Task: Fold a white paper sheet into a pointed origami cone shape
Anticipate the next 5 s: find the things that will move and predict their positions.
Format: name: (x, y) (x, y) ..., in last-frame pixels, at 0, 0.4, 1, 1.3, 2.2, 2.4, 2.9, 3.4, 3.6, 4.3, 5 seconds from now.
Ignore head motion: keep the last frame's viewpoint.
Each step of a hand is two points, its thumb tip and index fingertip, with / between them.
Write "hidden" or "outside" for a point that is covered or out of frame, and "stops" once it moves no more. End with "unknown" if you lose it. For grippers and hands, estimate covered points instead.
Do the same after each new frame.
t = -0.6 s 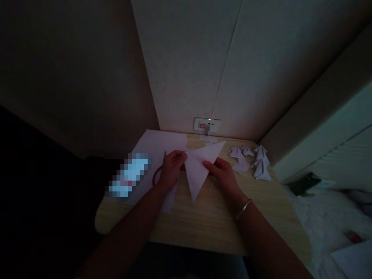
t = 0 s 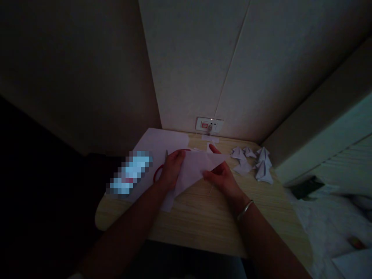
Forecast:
white folded origami paper: (196, 167) (198, 167) (205, 154) (192, 153) (195, 155) (196, 155) (198, 155) (203, 154) (203, 156) (197, 155) (196, 155)
left hand: (187, 151)/(189, 152) (189, 152)/(191, 152) (191, 160)/(194, 153) (194, 157)/(193, 151) (203, 165)/(203, 159) (203, 166)/(204, 160) (204, 166)/(204, 160) (205, 166)/(205, 159) (207, 169)/(207, 164) (201, 163)/(201, 162) (200, 162)/(200, 164)
right hand: (203, 173)/(206, 151) (206, 174)/(207, 152) (211, 167)/(210, 159) (202, 173)/(200, 171) (211, 159)/(214, 162) (214, 158)/(215, 158) (215, 158)/(217, 160) (220, 156)/(221, 157) (219, 156)/(220, 157) (211, 158)/(210, 162) (210, 159)/(210, 166)

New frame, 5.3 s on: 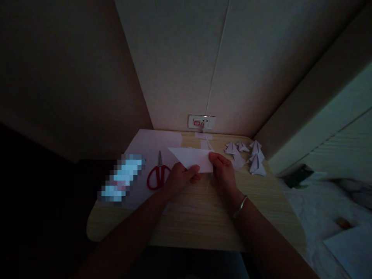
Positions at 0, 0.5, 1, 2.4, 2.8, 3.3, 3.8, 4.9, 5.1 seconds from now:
white folded origami paper: (194, 159) (189, 155) (186, 153) (187, 153) (186, 153) (189, 156) (195, 157) (192, 156) (200, 175)
left hand: (199, 166)/(199, 172) (195, 162)/(196, 169) (190, 159)/(191, 167) (191, 160)/(193, 169) (192, 159)/(194, 168) (195, 162)/(197, 169) (196, 164)/(197, 169) (189, 159)/(185, 163) (195, 167)/(192, 169)
right hand: (210, 154)/(208, 157) (198, 161)/(200, 169) (204, 158)/(204, 165) (199, 164)/(206, 167) (200, 162)/(207, 164) (206, 156)/(207, 159) (210, 154)/(213, 162) (205, 160)/(200, 158) (202, 164)/(201, 163)

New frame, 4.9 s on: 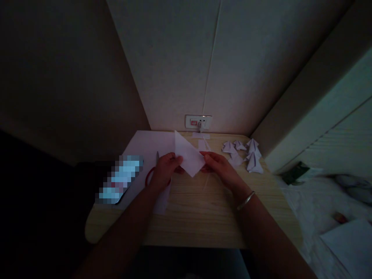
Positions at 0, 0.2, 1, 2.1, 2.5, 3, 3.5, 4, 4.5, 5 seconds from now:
white folded origami paper: (189, 156) (198, 174) (196, 173) (193, 166) (194, 170) (193, 174) (194, 177) (195, 174) (189, 158) (188, 158)
left hand: (186, 158)/(183, 163) (192, 167)/(189, 169) (188, 163)/(187, 162) (187, 158)/(187, 156) (188, 159)/(188, 167) (184, 158)/(184, 166) (195, 165)/(191, 169) (190, 159)/(187, 171) (192, 163)/(193, 160) (191, 161)/(193, 158)
right hand: (201, 159)/(197, 157) (199, 163)/(198, 163) (203, 168)/(205, 170) (198, 157)/(197, 163) (198, 159)/(199, 165) (195, 162)/(198, 169) (198, 162)/(196, 168) (203, 159)/(200, 159) (198, 160)/(203, 156) (197, 161)/(199, 155)

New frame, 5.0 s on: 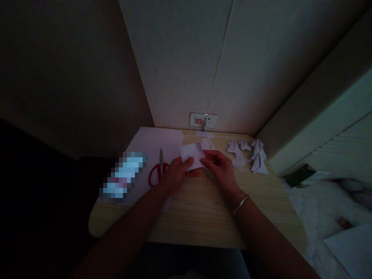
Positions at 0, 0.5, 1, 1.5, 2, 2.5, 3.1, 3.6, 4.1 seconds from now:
left hand: (195, 159)/(198, 156) (193, 156)/(196, 155) (196, 166)/(198, 158) (199, 166)/(199, 158) (202, 169)/(202, 166) (202, 165)/(201, 165) (203, 170)/(200, 165) (197, 161)/(196, 166) (196, 161)/(196, 165)
right hand: (202, 160)/(204, 154) (200, 166)/(195, 160) (201, 163)/(196, 157) (198, 164)/(198, 162) (201, 163)/(200, 162) (200, 165)/(200, 156) (200, 163)/(201, 168) (205, 158)/(206, 164) (202, 161)/(206, 166)

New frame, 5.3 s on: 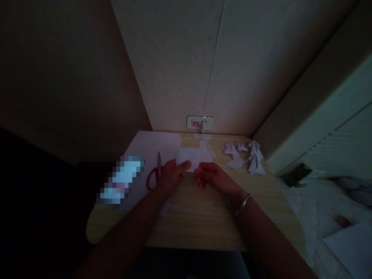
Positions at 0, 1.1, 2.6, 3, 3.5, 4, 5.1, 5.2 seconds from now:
white folded origami paper: (188, 160) (186, 157) (191, 176) (194, 176) (192, 176) (193, 177) (196, 170) (197, 171)
left hand: (192, 162)/(185, 169) (180, 154)/(179, 154) (189, 161)/(193, 161) (193, 165)/(196, 161) (189, 162)/(189, 161) stops
right hand: (195, 170)/(198, 179) (198, 163)/(199, 166) (196, 165)/(199, 167) (196, 163)/(199, 166) (196, 164)/(199, 167) (194, 166)/(201, 171) (196, 168)/(195, 170) (197, 168)/(195, 171)

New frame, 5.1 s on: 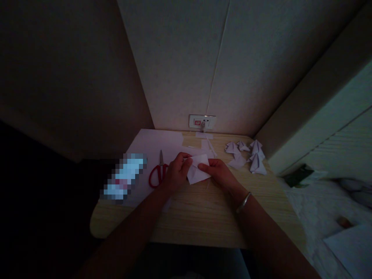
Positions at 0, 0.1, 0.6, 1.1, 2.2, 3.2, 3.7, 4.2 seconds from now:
white folded origami paper: (198, 168) (198, 170) (198, 171) (198, 171) (198, 167) (206, 162) (208, 167) (203, 155)
left hand: (192, 160)/(191, 160) (193, 161)/(191, 160) (192, 162)/(190, 160) (190, 163)/(188, 163) (189, 162)/(187, 159) (204, 156)/(201, 156) (204, 161)/(198, 161) (194, 150)/(191, 149)
right hand: (198, 166)/(197, 169) (199, 166)/(197, 169) (198, 169)/(195, 169) (198, 169)/(196, 169) (200, 163)/(197, 165) (207, 159)/(204, 160) (212, 154)/(214, 159) (211, 154)/(207, 154)

